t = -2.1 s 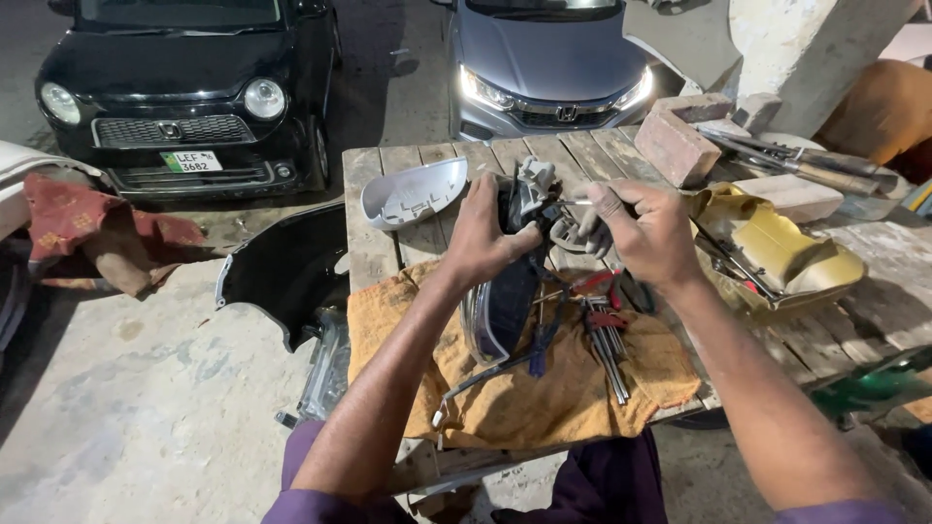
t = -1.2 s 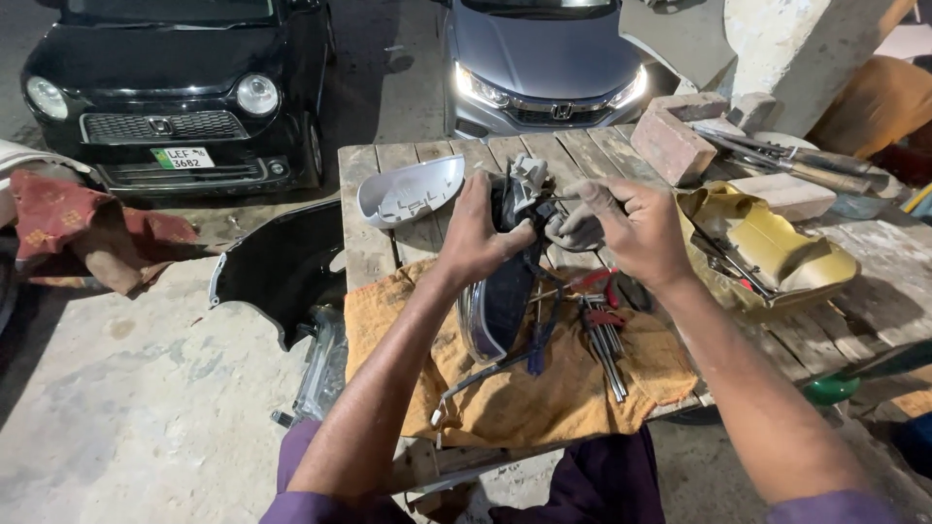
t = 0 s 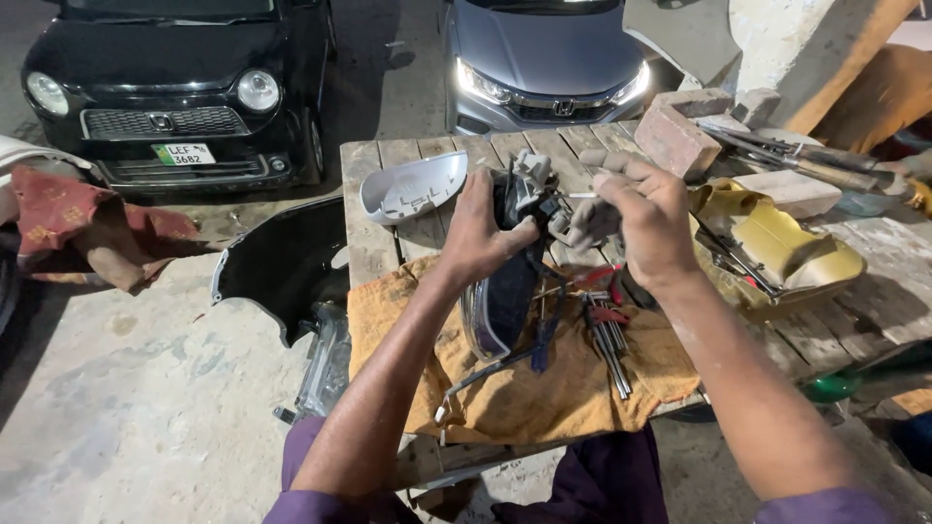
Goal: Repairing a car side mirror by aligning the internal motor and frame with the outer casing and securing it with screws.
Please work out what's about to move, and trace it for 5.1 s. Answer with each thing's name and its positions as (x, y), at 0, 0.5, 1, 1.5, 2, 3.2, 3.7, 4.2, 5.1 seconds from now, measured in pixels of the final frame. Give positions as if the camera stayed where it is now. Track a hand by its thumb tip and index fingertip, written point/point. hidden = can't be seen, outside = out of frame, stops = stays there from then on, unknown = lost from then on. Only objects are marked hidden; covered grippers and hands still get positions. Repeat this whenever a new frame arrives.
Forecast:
right hand: (584, 183)/(567, 177) (579, 193)/(585, 196) (583, 188)/(584, 193) (584, 180)/(581, 166) (589, 182)/(578, 180) (575, 189)/(581, 202) (572, 183)/(568, 185) (575, 203)/(572, 188) (583, 187)/(585, 176)

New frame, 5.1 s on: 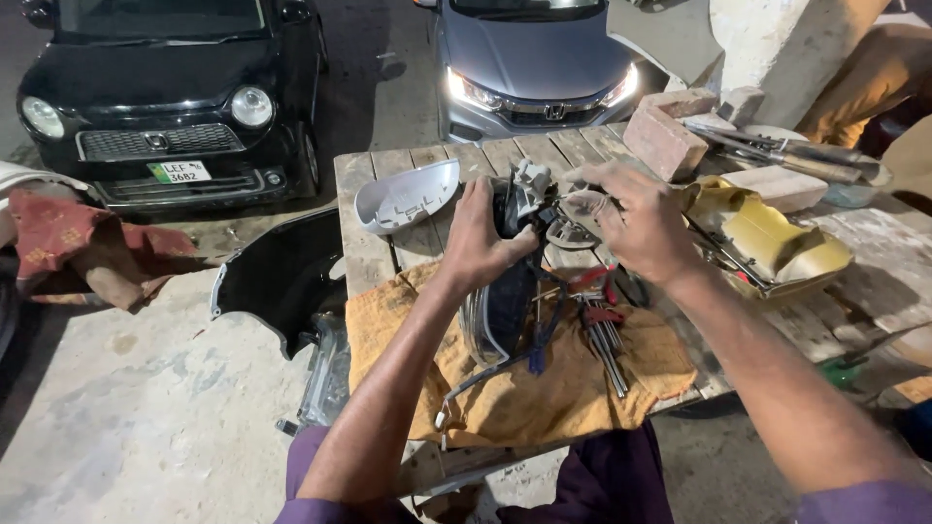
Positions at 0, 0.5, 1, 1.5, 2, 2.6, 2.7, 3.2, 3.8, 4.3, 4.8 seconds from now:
L-shaped metal hex key: (568, 199) (587, 196) (565, 202) (572, 198) (565, 203) (563, 209) (562, 208) (574, 206) (568, 207) (562, 200) (583, 209)
right hand: (570, 190)/(571, 179) (564, 185)/(560, 187) (571, 198)/(569, 206) (571, 176)/(561, 185) (597, 210)/(569, 195) (571, 219)/(565, 203) (572, 212)/(564, 203) (585, 178)/(568, 178) (582, 201)/(577, 208) (583, 207)/(556, 196) (585, 206)/(576, 203)

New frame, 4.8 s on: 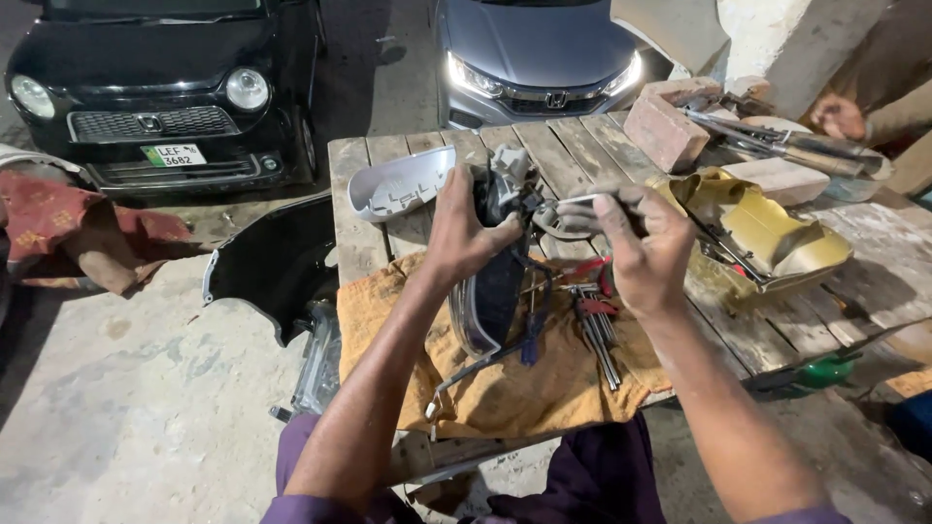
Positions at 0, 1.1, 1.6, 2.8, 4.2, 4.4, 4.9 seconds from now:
L-shaped metal hex key: (578, 199) (560, 215) (560, 214) (557, 204) (561, 202) (569, 210) (566, 191)
right hand: (581, 196)/(572, 192) (582, 224)/(585, 223) (605, 230)/(577, 224) (552, 225)/(540, 202) (568, 200)/(557, 193) (567, 182)/(554, 205) (584, 202)/(580, 184)

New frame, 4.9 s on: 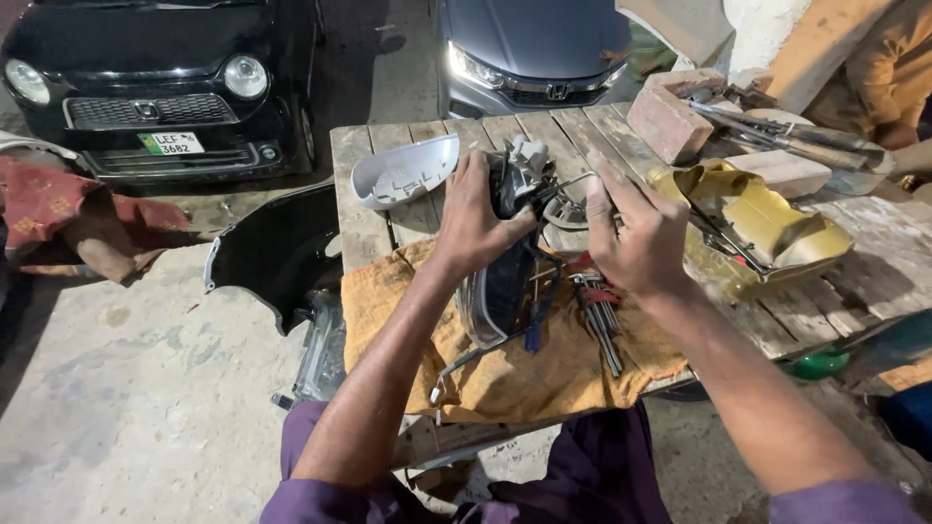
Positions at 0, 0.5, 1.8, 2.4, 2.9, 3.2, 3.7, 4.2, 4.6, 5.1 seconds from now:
black side mirror assembly: (505, 245) (506, 244) (526, 259) (521, 256) (518, 254) (520, 253) (516, 252) (503, 241) stops
L-shaped metal hex key: (577, 179) (587, 188) (608, 251) (599, 235) (591, 220) (598, 214) (606, 215) (565, 212) (569, 196) (573, 183)
left hand: (531, 220)/(502, 180) (534, 217)/(503, 181) (548, 252)/(530, 202) (550, 248)/(530, 194) (543, 244)/(523, 190) (541, 245)/(522, 189) (541, 237)/(516, 192) (529, 219)/(497, 183) stops
right hand: (595, 190)/(591, 172) (583, 184)/(581, 175) (639, 253)/(629, 238) (613, 248)/(614, 240) (604, 226)/(602, 225) (608, 208)/(593, 215) (601, 208)/(591, 230) (568, 204)/(551, 201) (578, 190)/(567, 202) (579, 186)/(573, 185)

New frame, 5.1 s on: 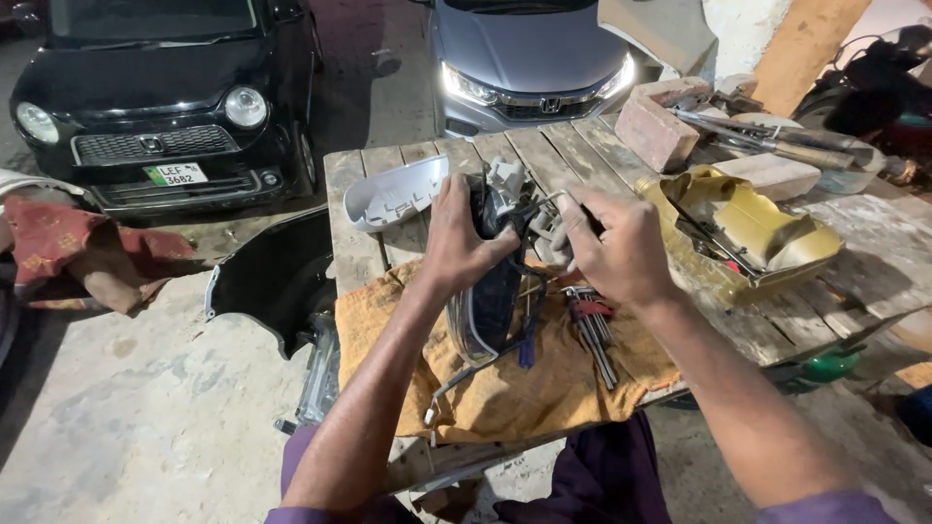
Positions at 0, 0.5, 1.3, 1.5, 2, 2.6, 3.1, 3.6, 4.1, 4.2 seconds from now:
L-shaped metal hex key: (550, 199) (552, 208) (552, 210) (557, 215) (565, 214) (561, 212) (557, 218) (552, 215) (558, 224) (561, 221)
left hand: (513, 234)/(480, 197) (511, 233)/(476, 199) (515, 236)/(484, 200) (518, 240)/(487, 203) (518, 239)/(486, 203) (519, 240)/(487, 202) (520, 242)/(491, 199) (520, 239)/(490, 201) (520, 245)/(491, 206) (523, 250)/(494, 208)
right hand: (556, 203)/(551, 201) (564, 194)/(551, 197) (550, 197)/(525, 194) (551, 220)/(528, 208) (563, 181)/(561, 206) (565, 194)/(557, 197) (568, 205)/(566, 232) (569, 218)/(566, 216) (562, 216)/(553, 216) (565, 209)/(566, 216)

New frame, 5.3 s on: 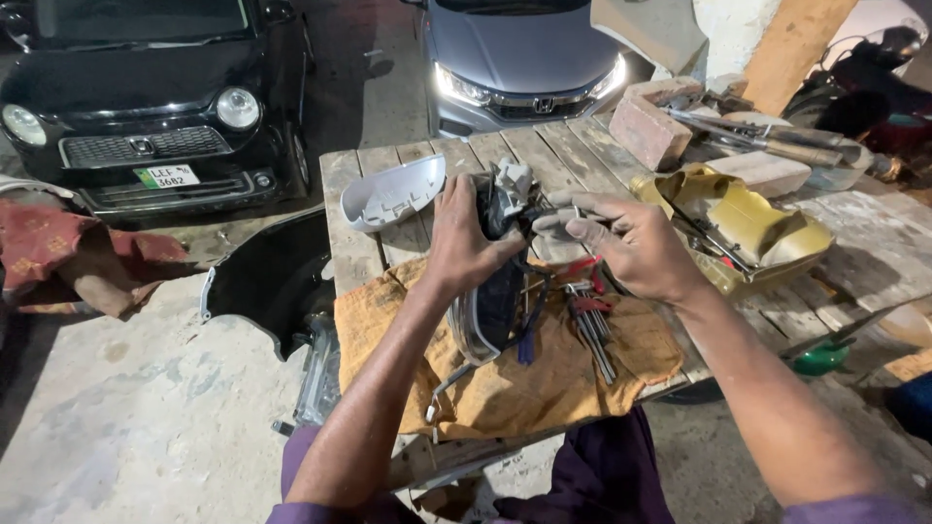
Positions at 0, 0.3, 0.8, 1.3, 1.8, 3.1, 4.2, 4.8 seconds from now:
black side mirror assembly: (495, 262) (495, 263) (496, 261) (492, 262) (494, 263) (550, 269) (550, 277) (555, 282)
L-shaped metal hex key: (565, 211) (561, 221) (564, 215) (564, 216) (565, 223) (663, 278) (675, 284) (682, 294)
left hand: (517, 235)/(489, 200) (520, 242)/(487, 201) (519, 245)/(488, 204) (514, 244)/(483, 204) (519, 247)/(488, 203) (591, 289)/(584, 237) (592, 303)/(590, 261) (601, 318)/(598, 275)
right hand: (560, 218)/(552, 208) (569, 205)/(569, 227) (591, 212)/(572, 207) (558, 226)/(555, 203) (560, 205)/(554, 210) (660, 261)/(665, 299) (692, 274)/(683, 299) (698, 287)/(689, 305)

